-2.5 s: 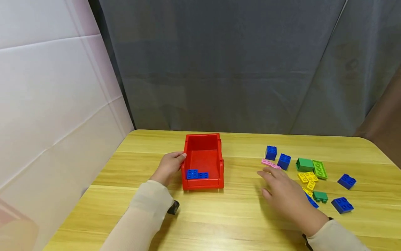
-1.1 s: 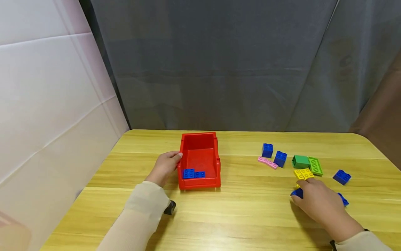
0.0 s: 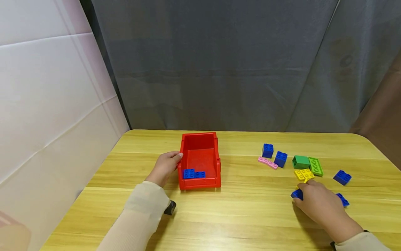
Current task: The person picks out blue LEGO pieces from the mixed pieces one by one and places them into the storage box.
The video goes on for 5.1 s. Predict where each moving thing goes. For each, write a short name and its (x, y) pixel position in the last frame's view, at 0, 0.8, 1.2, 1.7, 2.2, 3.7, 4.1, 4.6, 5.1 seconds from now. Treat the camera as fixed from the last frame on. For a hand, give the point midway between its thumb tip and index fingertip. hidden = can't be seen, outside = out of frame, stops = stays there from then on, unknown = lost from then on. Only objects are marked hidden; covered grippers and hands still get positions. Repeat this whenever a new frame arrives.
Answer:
blue rectangular LEGO brick: (298, 194) (297, 195) (297, 195) (298, 196) (296, 197) (288, 189) (271, 182) (252, 178) (235, 176)
right hand: (286, 194) (286, 194) (286, 194) (287, 196) (286, 196) (276, 187) (259, 182) (239, 177) (222, 175)

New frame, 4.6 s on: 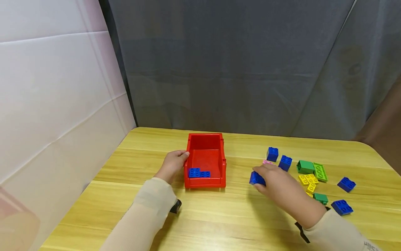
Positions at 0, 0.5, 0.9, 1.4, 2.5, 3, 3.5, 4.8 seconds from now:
blue rectangular LEGO brick: (258, 178) (242, 176) (231, 170) (214, 163) (201, 159) (199, 160) (198, 162) (195, 165)
right hand: (244, 178) (228, 175) (217, 170) (201, 162) (190, 159) (189, 159) (188, 161) (185, 163)

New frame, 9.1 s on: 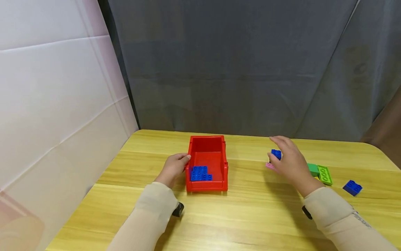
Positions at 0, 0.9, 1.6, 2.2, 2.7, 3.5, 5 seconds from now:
tall blue square LEGO brick: (288, 165) (288, 165) (289, 164) (288, 165) (288, 165) (290, 164) (278, 167)
right hand: (260, 146) (273, 157) (276, 162) (278, 163) (277, 163) (279, 163) (267, 166)

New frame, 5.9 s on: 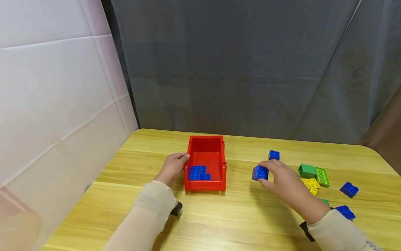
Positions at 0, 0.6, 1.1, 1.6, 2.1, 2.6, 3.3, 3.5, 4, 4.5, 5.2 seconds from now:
tall blue square LEGO brick: (260, 174) (248, 174) (235, 173) (224, 171) (218, 166) (216, 166) (211, 169) (211, 170) (210, 171) (210, 173) hidden
right hand: (249, 172) (239, 173) (225, 172) (213, 171) (206, 167) (205, 167) (202, 169) (201, 169) (202, 171) (203, 173) (203, 177)

